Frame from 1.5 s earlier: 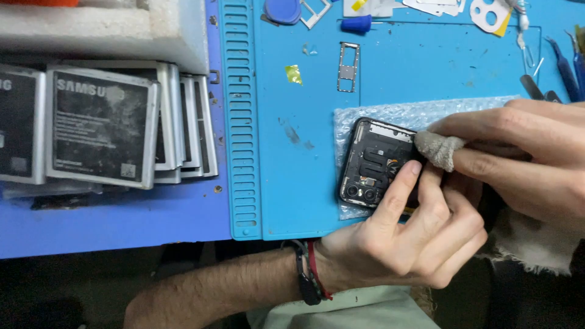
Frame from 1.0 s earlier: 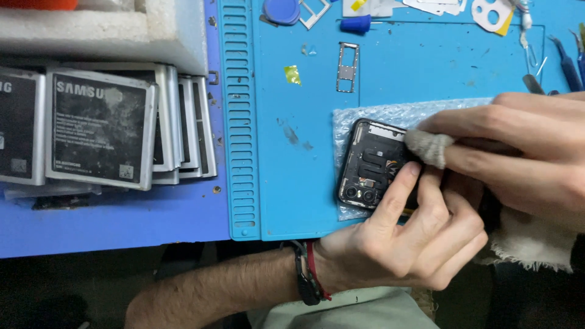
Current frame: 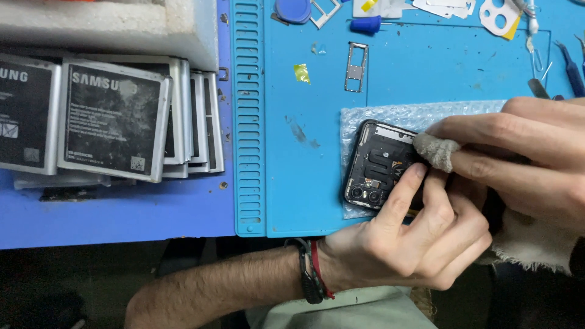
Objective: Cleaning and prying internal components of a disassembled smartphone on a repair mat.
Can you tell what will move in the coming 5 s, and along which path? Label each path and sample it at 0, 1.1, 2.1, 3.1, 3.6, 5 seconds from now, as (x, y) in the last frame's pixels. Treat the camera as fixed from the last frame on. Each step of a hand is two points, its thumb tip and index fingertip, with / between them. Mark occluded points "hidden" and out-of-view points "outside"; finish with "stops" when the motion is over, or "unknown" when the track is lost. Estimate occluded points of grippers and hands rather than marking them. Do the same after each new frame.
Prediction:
opened black smartphone: (407, 174) (400, 173) (407, 172) (411, 175) (431, 179) (384, 183)
grey cleaning cloth: (503, 206) (489, 205) (510, 210) (501, 206) (528, 216) (467, 215)
left hand: (477, 212)/(457, 209) (468, 219)/(457, 206) (473, 218)/(451, 209) (477, 217)/(454, 206) (486, 192)/(467, 197) (464, 223)/(453, 225)
right hand: (453, 188)/(441, 156) (437, 193)/(404, 139) (459, 172)/(442, 141) (473, 196)/(442, 155) (519, 205)/(486, 169) (408, 179)/(375, 152)

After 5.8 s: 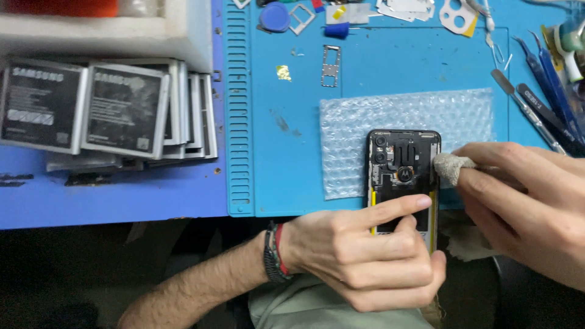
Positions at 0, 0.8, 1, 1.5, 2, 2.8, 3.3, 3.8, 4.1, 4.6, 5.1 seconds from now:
opened black smartphone: (404, 194) (402, 184) (394, 185) (398, 185) (402, 189) (399, 187) (391, 184) (397, 187) (400, 188) (401, 196) (399, 194)
grey cleaning cloth: (462, 187) (448, 167) (431, 179) (443, 177) (509, 170) (462, 193) (447, 196) (448, 167) (459, 169) (448, 180) (446, 193)
left hand: (425, 267)/(436, 262) (426, 237)/(422, 241) (420, 239)/(417, 243) (421, 241)/(416, 249) (434, 239)/(418, 248) (422, 243)/(419, 248) (422, 241)/(411, 252) (419, 249)/(412, 253) (422, 250)/(417, 250) stops
right hand: (465, 175)/(455, 176) (451, 153)/(424, 147) (419, 155)/(403, 151) (437, 161)/(411, 151) (468, 170)/(484, 169) (418, 125)/(429, 130) (390, 124)/(397, 133) (416, 129)/(419, 129) (428, 132)/(428, 134) (420, 135)/(419, 133) (414, 129)/(397, 123)

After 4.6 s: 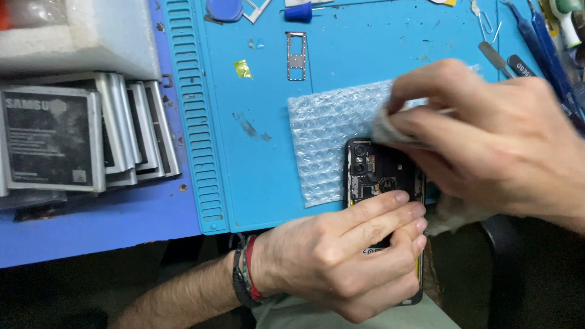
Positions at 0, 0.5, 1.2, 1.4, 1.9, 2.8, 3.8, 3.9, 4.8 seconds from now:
opened black smartphone: (384, 196) (382, 195) (386, 197) (388, 196) (380, 194) (383, 195) (386, 196) (387, 196) (333, 198)
grey cleaning cloth: (434, 174) (433, 188) (437, 167) (457, 136) (423, 151) (465, 149) (490, 164) (487, 173) (465, 152)
left hand: (407, 266)/(409, 256) (407, 264)/(408, 255) (413, 266)/(417, 253) (415, 267)/(414, 254) (406, 265)/(405, 258) (408, 265)/(402, 261) (410, 264)/(405, 257) (408, 266)/(406, 258) (309, 261)/(318, 246)
right hand: (401, 126)/(400, 124) (394, 120)/(375, 115) (404, 126)/(407, 126) (407, 141)/(421, 101) (421, 153)/(375, 154) (422, 126)/(400, 101) (460, 103)/(455, 81) (459, 106)/(456, 83) (420, 145)/(427, 124)

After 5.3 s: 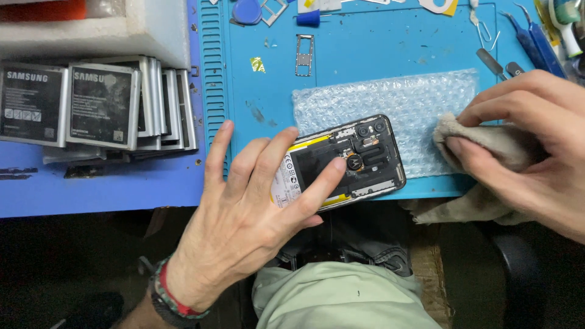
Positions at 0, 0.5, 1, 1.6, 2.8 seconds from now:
opened black smartphone: (327, 166) (374, 147) (365, 144) (361, 139) (363, 145)
grey cleaning cloth: (498, 155) (545, 150) (500, 145) (462, 144) (460, 156)
left hand: (326, 208)/(340, 163) (358, 178)/(392, 135) (394, 163)/(386, 159) (384, 162)/(374, 167) (387, 171)/(377, 174)
right hand: (453, 140)/(462, 121) (499, 130)/(503, 114) (451, 120)/(437, 107) (420, 114)/(413, 105) (408, 110)/(402, 106)

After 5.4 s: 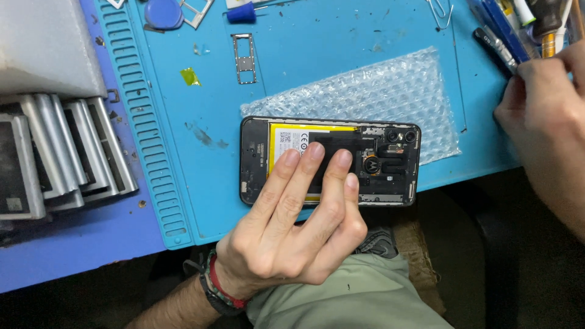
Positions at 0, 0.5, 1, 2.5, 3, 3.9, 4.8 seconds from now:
opened black smartphone: (330, 162) (324, 158) (325, 158) (314, 156) (317, 156) (316, 159) (310, 163)
flat metal pry spatula: (507, 58) (514, 95) (521, 132) (438, 141) (439, 141) (435, 141) (410, 139)
left hand: (354, 182)/(345, 192) (352, 181)/(337, 189) (351, 184)/(338, 188) (341, 181)/(331, 190) (344, 182)/(333, 190) (346, 185)/(331, 193) (343, 190)/(331, 197)

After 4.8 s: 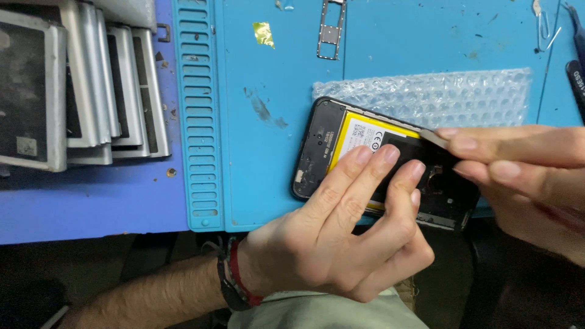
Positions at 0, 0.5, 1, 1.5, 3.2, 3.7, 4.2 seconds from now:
opened black smartphone: (386, 164) (378, 167) (370, 169) (357, 169) (444, 181) (507, 216) (547, 269)
flat metal pry spatula: (471, 157) (466, 153) (458, 142) (438, 136) (545, 85) stops
left hand: (424, 204)/(403, 208) (420, 205)/(402, 207) (404, 195)/(397, 206) (393, 212)/(390, 212) (438, 211)/(429, 206) (452, 267)/(467, 254) outside
right hand: (477, 179)/(509, 160) (477, 170)/(466, 148) (461, 158)/(460, 135) (446, 151)/(439, 122) unknown

